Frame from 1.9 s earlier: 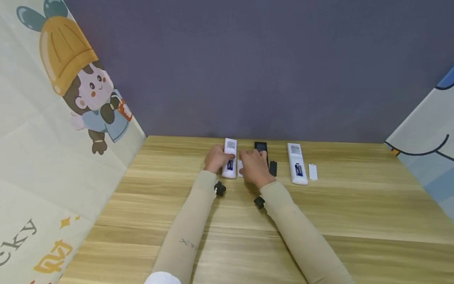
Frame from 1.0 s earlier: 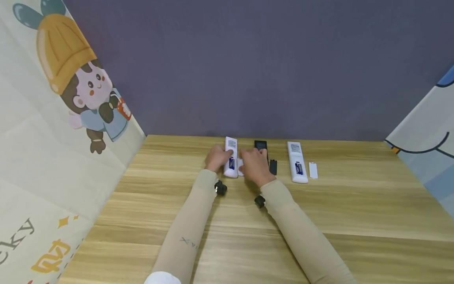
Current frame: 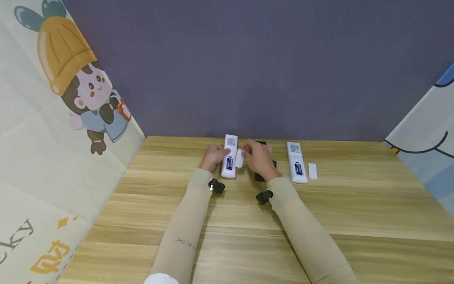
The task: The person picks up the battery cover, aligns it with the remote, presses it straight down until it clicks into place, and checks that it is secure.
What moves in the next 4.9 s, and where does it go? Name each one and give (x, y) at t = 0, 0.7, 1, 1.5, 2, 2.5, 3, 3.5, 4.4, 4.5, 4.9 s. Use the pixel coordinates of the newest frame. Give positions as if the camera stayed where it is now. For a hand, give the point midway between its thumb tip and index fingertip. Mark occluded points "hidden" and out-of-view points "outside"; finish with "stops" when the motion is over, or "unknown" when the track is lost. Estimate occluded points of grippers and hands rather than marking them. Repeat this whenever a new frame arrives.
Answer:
right hand: (243, 151) (242, 148) (241, 148) (239, 149) (237, 151) (236, 153) (235, 154) stops

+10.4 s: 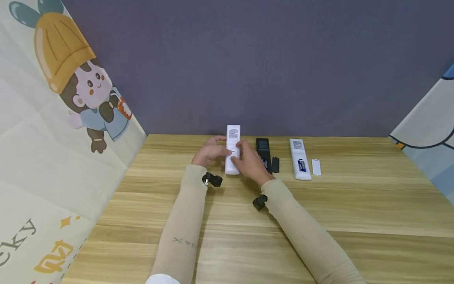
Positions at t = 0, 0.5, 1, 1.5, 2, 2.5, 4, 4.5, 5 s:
right hand: (236, 152) (232, 155) (231, 158) (231, 158) (231, 160) stops

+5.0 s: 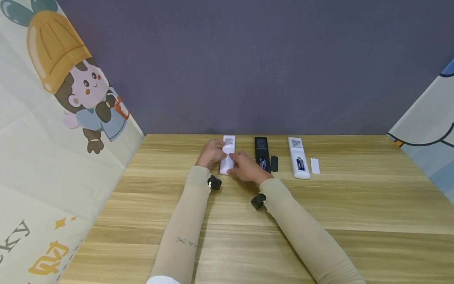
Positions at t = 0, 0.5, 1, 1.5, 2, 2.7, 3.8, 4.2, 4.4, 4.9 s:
left hand: (226, 151) (227, 152) (225, 151) (234, 139) (246, 136) (261, 152) stops
right hand: (230, 162) (230, 163) (234, 161) (265, 144) (275, 142) (275, 151) (275, 160) stops

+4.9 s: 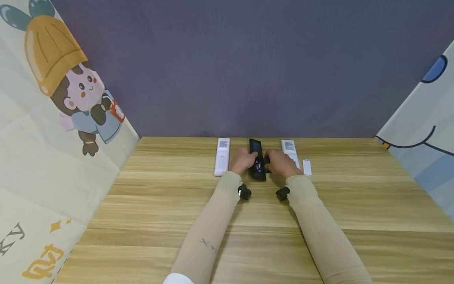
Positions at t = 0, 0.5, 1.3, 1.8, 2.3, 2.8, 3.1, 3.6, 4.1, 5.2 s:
black remote control: (258, 160) (258, 160) (259, 156) (259, 154) (258, 152) (258, 152) (258, 152) (258, 152) (259, 148) (260, 145)
black battery cover: (267, 165) (268, 165) (269, 165) (270, 164) (272, 153) (271, 150) (270, 149) (269, 148) (268, 145) (265, 146)
left hand: (256, 156) (257, 156) (257, 151) (258, 149) (257, 147) (257, 147) (257, 148) (258, 148) (259, 144) (258, 141)
right hand: (267, 161) (267, 162) (270, 158) (272, 154) (276, 145) (275, 141) (274, 140) (273, 140) (272, 137) (268, 137)

